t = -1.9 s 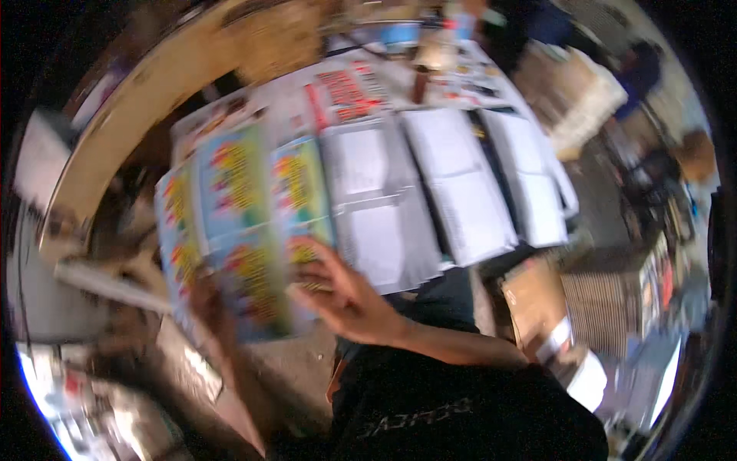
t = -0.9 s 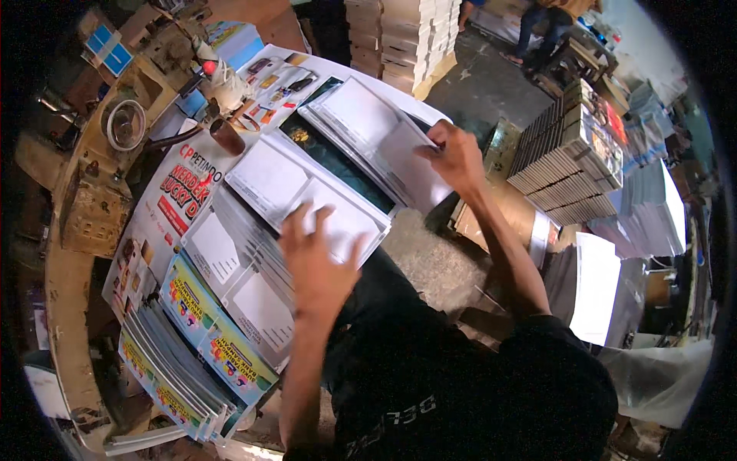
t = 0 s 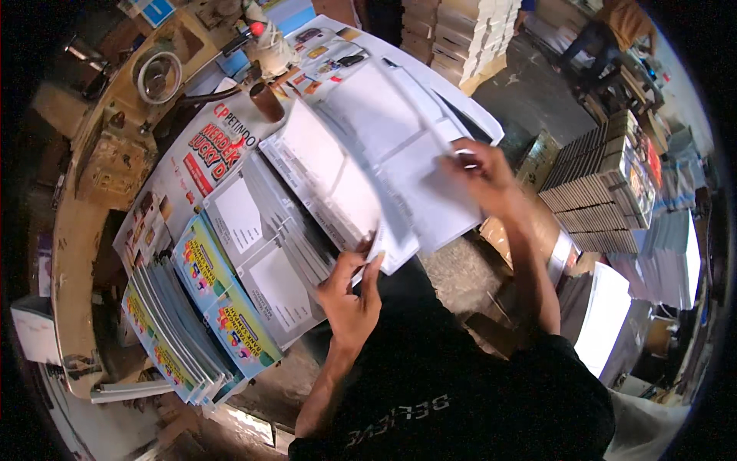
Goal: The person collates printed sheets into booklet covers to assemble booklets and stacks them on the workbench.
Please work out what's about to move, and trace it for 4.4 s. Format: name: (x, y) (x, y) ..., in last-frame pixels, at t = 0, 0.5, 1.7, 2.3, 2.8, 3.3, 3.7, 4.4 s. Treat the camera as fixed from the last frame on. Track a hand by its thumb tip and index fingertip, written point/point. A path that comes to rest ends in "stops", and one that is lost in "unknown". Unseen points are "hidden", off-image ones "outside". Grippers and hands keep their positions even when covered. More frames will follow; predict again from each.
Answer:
white printed sheet: (334, 179) (371, 178) hidden hidden hidden hidden hidden hidden
gray form sheet: (259, 244) (262, 251) (282, 232) (289, 229) (288, 331) hidden hidden hidden
colorful booklet cover: (225, 300) (225, 300) (225, 300) (214, 308) (207, 306) (162, 323) (153, 338) (153, 338)
white printed sheet: hidden (419, 130) (419, 130) (419, 130) (419, 130) (419, 130) (426, 130) (448, 155)
left hand: (373, 256)/(366, 264) (329, 323)/(301, 295) (300, 299)/(250, 288) (278, 356)/(258, 335) (243, 366)/(248, 368) (175, 355)/(159, 348) (162, 344)/(143, 345) (393, 239)/(380, 233)
right hand: (444, 164)/(445, 159) (404, 179)/(415, 172) (307, 249)/(305, 224) (309, 250)/(306, 225) (252, 301)/(258, 277) (231, 344)/(215, 303) (462, 146)/(477, 126) (481, 168)/(486, 159)

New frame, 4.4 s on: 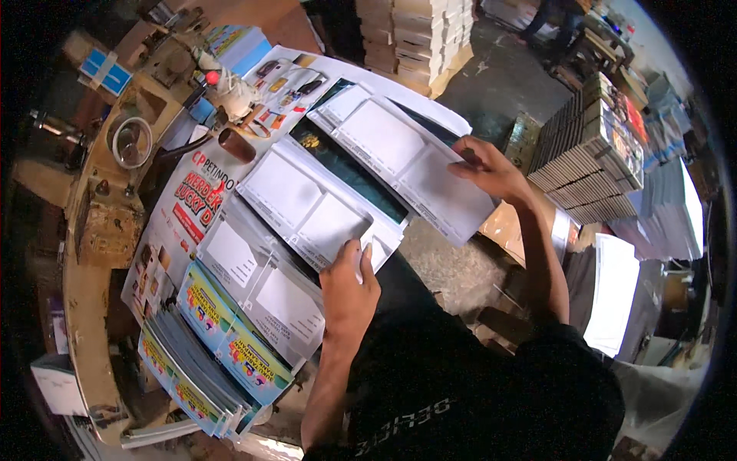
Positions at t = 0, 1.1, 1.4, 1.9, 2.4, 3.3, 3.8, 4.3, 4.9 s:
white printed sheet: (309, 207) (348, 194) (336, 278) hidden hidden hidden hidden hidden hidden
gray form sheet: (259, 277) (257, 281) (262, 272) (283, 258) (266, 253) hidden hidden hidden hidden
colorful booklet cover: (228, 334) (228, 334) (228, 334) (227, 337) (220, 344) (212, 354) (174, 384) stops
white printed sheet: hidden (388, 140) (388, 140) (388, 140) (388, 140) (388, 140) (388, 140) (404, 143) (377, 156)
left hand: (375, 258)/(361, 254) (301, 336)/(297, 337) (307, 341)/(296, 337) (269, 382)/(258, 368) (262, 390)/(266, 388) (218, 388)/(201, 383) (180, 401)/(165, 398) (391, 258)/(357, 242) (356, 261)/(350, 274)
right hand: (450, 169)/(454, 158) (371, 209)/(368, 182) (314, 269)/(298, 242) (293, 271)/(294, 245) (276, 276)/(273, 245) (249, 377)/(230, 337) (349, 196)/(345, 172) (442, 152)/(452, 138) (405, 165)/(405, 146)

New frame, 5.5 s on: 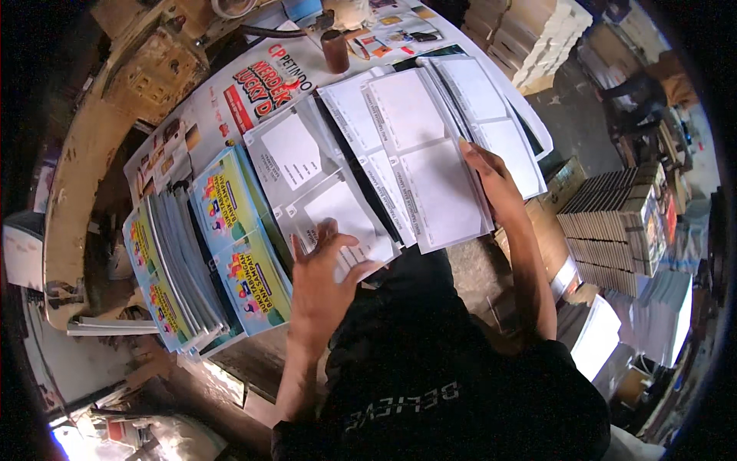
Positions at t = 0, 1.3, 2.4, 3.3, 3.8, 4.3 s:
gray form sheet: (313, 190) (338, 180) (316, 169) hidden hidden hidden
colorful booklet cover: (240, 242) (225, 256) (223, 247) (198, 266) (150, 285) (150, 285)
left hand: (369, 265)/(346, 239) (285, 318)/(264, 294) (255, 321)/(255, 333) (201, 302)/(181, 294) (142, 292)/(121, 295) (448, 218)/(433, 194)
right hand: (463, 151)/(466, 152) (374, 169)/(375, 161) (351, 195)/(365, 152) (249, 300)/(245, 250) (466, 151)/(478, 133) (520, 152)/(534, 143)

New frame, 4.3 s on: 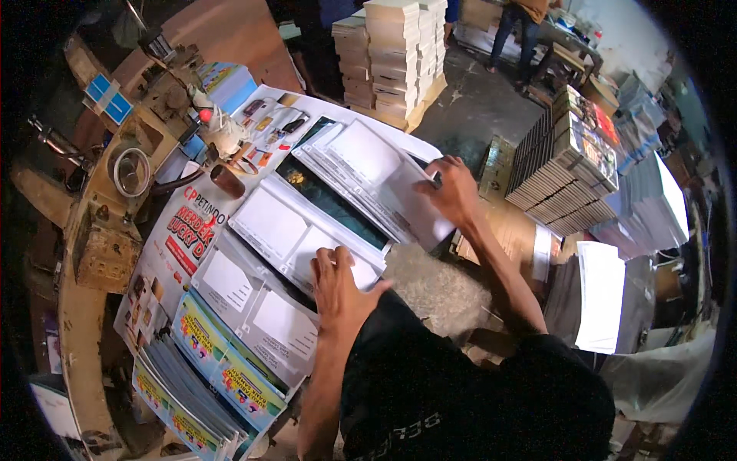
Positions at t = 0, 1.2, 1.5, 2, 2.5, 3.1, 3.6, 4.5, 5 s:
white printed sheet: (299, 240) (340, 222) (341, 197) hidden hidden hidden hidden hidden hidden
gray form sheet: (253, 302) (256, 303) (253, 302) (290, 279) (283, 280) (249, 340) hidden hidden hidden
colorful booklet cover: (225, 363) (225, 363) (225, 363) (225, 363) (218, 372) (211, 373) (211, 383) (167, 408) (167, 408)
left hand: (376, 276)/(352, 263) (322, 339)/(307, 335) (312, 349)/(307, 354) (287, 387)/(261, 377) (275, 412)/(264, 406) (251, 424)/(256, 422) (225, 412)/(210, 408) (201, 238)/(194, 228) (214, 207)/(214, 206)
right hand: (420, 182)/(429, 166) (362, 224)/(367, 206) (348, 211)/(349, 185) (319, 269)/(310, 253) (297, 290)/(295, 265) (266, 343)/(258, 310) (252, 407)/(232, 375) (334, 383)/(320, 376) (351, 343)/(341, 335)

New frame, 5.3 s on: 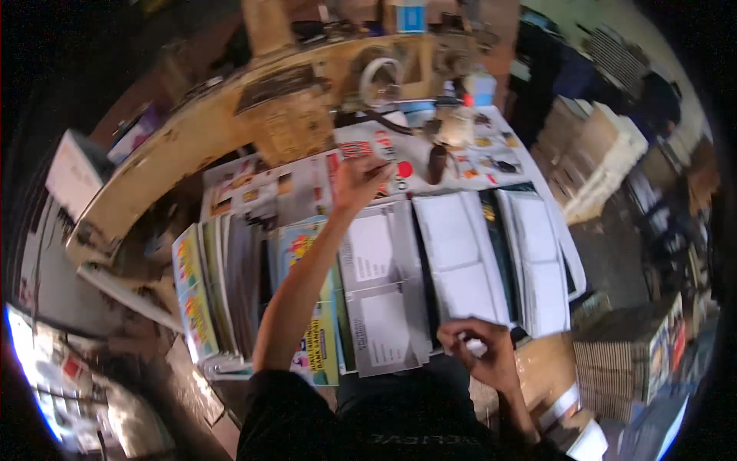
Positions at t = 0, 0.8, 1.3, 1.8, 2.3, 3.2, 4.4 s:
small red cap: (404, 169) (399, 171) (396, 172) (390, 163) (416, 185) (416, 185) hidden
white printed sheet: (537, 263) (537, 263) (537, 263) (537, 263) (537, 263) (561, 270) hidden
gray form sheet: (380, 286) (380, 286) (380, 286) (380, 286) (380, 286) (380, 286) (413, 287)
left hand: (391, 167)/(389, 169) (342, 240)/(345, 234) (228, 261)/(181, 252) (233, 265)/(181, 229) outside (488, 333)/(481, 322) (386, 359)/(383, 347)
right hand: (453, 341)/(446, 327) (403, 211)/(388, 201) (389, 161)/(393, 157) (381, 165)/(381, 155) (471, 230)/(469, 219) (572, 288)/(578, 279) (447, 307)/(448, 271)

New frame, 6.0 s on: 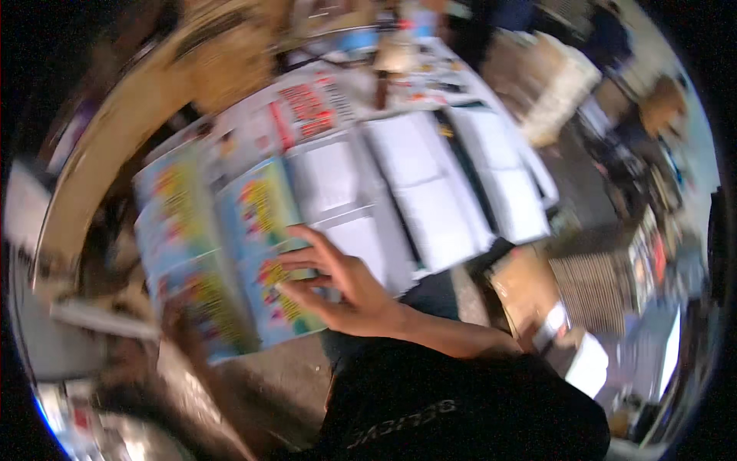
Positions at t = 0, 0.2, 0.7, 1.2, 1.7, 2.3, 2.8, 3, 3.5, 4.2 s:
colorful booklet cover: (193, 254) (143, 272) (160, 282) (160, 282) (160, 282) (160, 282) (160, 282) (160, 282) (160, 282) hidden
gray form sheet: (343, 213) (343, 213) (343, 213) (343, 213) (343, 213) (341, 220) (364, 217) (368, 214) hidden hidden
colorful booklet cover: (271, 248) (271, 248) (271, 248) (271, 248) (271, 248) (271, 248) (271, 248) (260, 256) (273, 251) (146, 245)
left hand: (166, 314)/(168, 297) (141, 301)/(131, 301) (315, 228)/(310, 214) (456, 240)/(446, 236) (448, 268)/(442, 249) (361, 288)/(358, 282) (304, 334)/(289, 315) (273, 325)/(273, 321) (256, 314)/(254, 305) (157, 287)/(139, 283)
right hand: (290, 290)/(294, 228) (397, 213)/(411, 177) (515, 188)/(524, 187) (531, 190)/(540, 186) (471, 209)/(468, 185) (445, 200)/(447, 180) (392, 215)/(389, 209) (379, 229)/(386, 205) (284, 274)/(288, 241) (502, 180)/(519, 167)

